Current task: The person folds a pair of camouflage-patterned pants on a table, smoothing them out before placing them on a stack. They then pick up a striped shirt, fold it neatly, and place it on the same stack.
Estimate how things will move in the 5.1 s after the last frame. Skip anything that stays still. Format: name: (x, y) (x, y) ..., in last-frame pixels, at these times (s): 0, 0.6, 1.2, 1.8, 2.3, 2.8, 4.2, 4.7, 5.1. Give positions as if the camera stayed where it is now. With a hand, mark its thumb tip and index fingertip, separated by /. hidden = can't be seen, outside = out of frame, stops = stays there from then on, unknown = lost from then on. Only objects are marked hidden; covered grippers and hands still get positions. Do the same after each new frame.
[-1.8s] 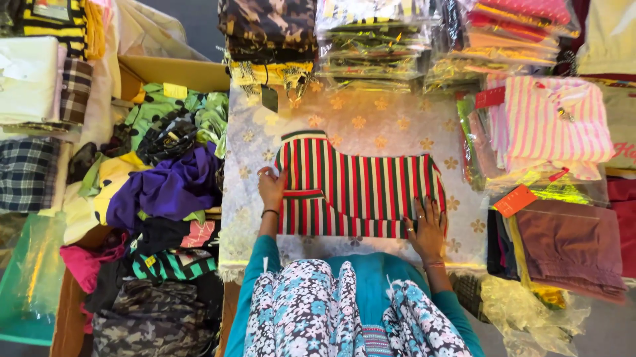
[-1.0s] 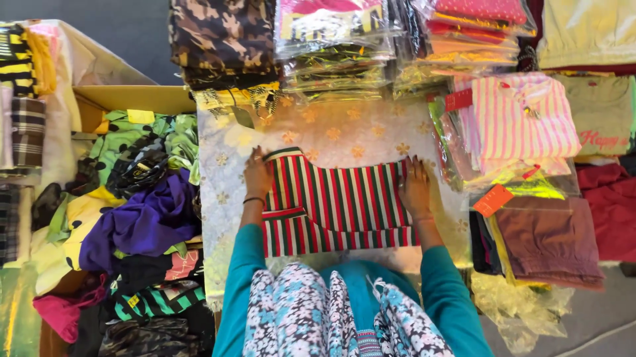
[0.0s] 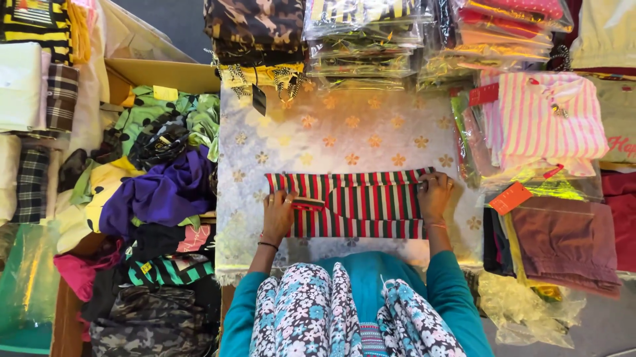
left hand: (290, 207)/(295, 195) (302, 220)/(303, 202) (314, 199)/(311, 183) (307, 184)/(289, 168) (287, 184)/(284, 173) (272, 183)/(268, 178) (290, 224)/(271, 210) (280, 229)/(274, 231) (280, 243)/(273, 245)
right hand: (424, 183)/(421, 180) (423, 188)/(422, 182) (402, 182)/(401, 165) (404, 181)/(423, 162) (407, 181)/(425, 162) (407, 182)/(425, 164) (406, 181)/(423, 162) (333, 205)/(337, 186) (305, 214)/(301, 208)

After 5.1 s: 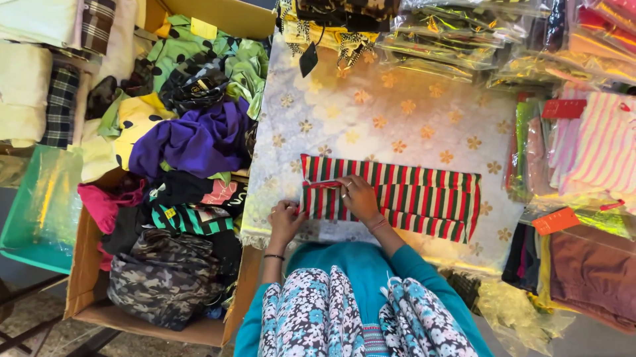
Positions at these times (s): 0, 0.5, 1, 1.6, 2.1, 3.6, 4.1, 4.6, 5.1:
red, green and white striped shirt: (390, 197) (387, 191) (387, 188) (390, 185) (385, 181) (377, 156) (387, 145) stops
left hand: (304, 213)/(296, 213) (308, 149)/(301, 152) (304, 149)/(292, 141) (331, 152)/(324, 132) (347, 175)/(339, 150) (306, 116)/(302, 111) (353, 140)/(345, 113) (329, 147)/(319, 123) (304, 166)/(290, 152)
right hand: (340, 189)/(337, 183) (340, 195)/(335, 186) (341, 190)/(344, 176) (354, 175)/(360, 151) (423, 165)/(448, 145) (450, 142)/(449, 135) (387, 143)/(404, 118) (456, 144)/(485, 146) (469, 136)/(483, 145)

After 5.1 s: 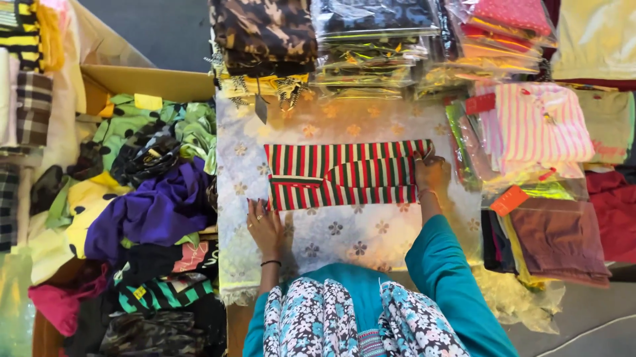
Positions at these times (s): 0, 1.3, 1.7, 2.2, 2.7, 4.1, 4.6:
red, green and white striped shirt: (348, 174) (308, 175) (309, 172) (308, 167) (311, 171) (342, 161) (337, 173)
left hand: (275, 211)/(260, 200) (279, 157)/(272, 159) (273, 149)/(268, 149) (311, 171)/(299, 151) (287, 173)/(276, 171) (320, 205)/(326, 195) (314, 205)/(305, 208)
right hand: (417, 155)/(431, 160) (326, 158)/(323, 146) (339, 152)/(344, 136) (333, 153)/(346, 132) (345, 181)/(356, 163) (378, 198)/(375, 183) (368, 203)/(370, 203)

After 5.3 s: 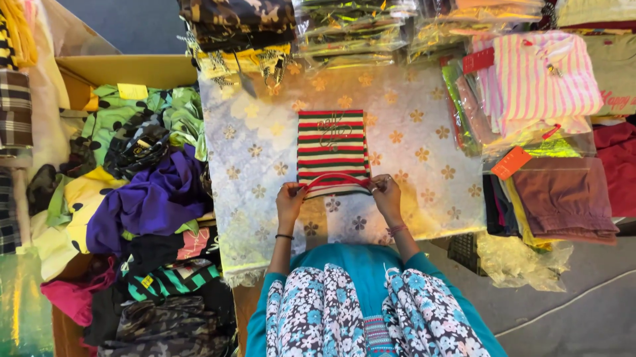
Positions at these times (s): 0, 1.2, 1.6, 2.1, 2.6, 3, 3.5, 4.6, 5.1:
red, green and white striped shirt: (333, 153) (335, 153) (338, 195) (334, 162) (333, 151) stops
left hand: (305, 187)/(301, 187) (309, 186)/(302, 186) (313, 232)/(295, 219) (302, 103)/(301, 94) (321, 199)/(311, 190) (320, 217)/(311, 213) (334, 216)/(325, 216) (353, 159)/(345, 156) (347, 169)/(343, 153)
right hand: (370, 183)/(373, 181) (365, 184)/(368, 181) (376, 224)/(382, 214) (377, 98)/(371, 90) (365, 187)/(369, 185) (359, 215)/(363, 205) (347, 215)/(349, 205) (366, 188)/(369, 187) (353, 192)/(363, 167)

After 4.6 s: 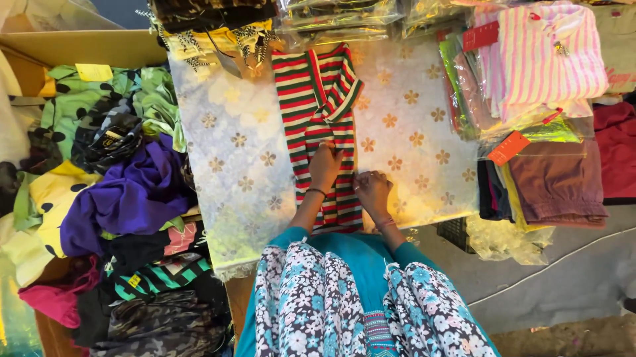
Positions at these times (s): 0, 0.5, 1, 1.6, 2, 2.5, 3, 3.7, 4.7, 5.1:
red, green and white striped shirt: (321, 139) (317, 139) (318, 149) (318, 148) (317, 145) (320, 144) (324, 154) (326, 165) (331, 187) (328, 185)
left hand: (341, 151)/(332, 147) (336, 163)/(330, 146) (319, 174)/(297, 149) (320, 169)/(309, 148) (320, 168)/(309, 147) (318, 166)/(309, 146) (288, 77)/(281, 77) (293, 161)/(295, 152) (302, 219)/(290, 208) (301, 224)/(288, 216)
right hand: (356, 182)/(359, 180) (342, 187)/(352, 161) (338, 159)/(346, 142) (342, 77)/(347, 77) (320, 100)/(328, 91) (318, 84)/(317, 72) (340, 73)/(340, 66) (368, 155)/(365, 144) (368, 213)/(369, 204) (365, 214)/(365, 206)

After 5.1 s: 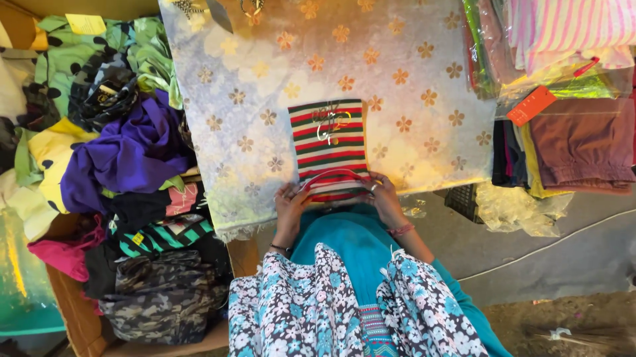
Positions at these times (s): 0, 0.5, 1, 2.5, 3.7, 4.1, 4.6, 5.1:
red, green and white striped shirt: (330, 153) (331, 156) (330, 152) (329, 153) (420, 79) (425, 125) outside (594, 133)
left hand: (303, 193)/(289, 185) (310, 188)/(313, 183) (307, 191)/(307, 183) (318, 181)/(317, 177) (389, 111)/(386, 113) (402, 134)/(399, 139) (621, 177)/(611, 174) (562, 174)/(555, 178)
right hand: (368, 183)/(369, 176) (359, 176)/(352, 167) (363, 184)/(361, 174) (349, 175)/(350, 169) (442, 112)/(444, 112) (457, 146)/(453, 138) outside (629, 168)/(633, 160)

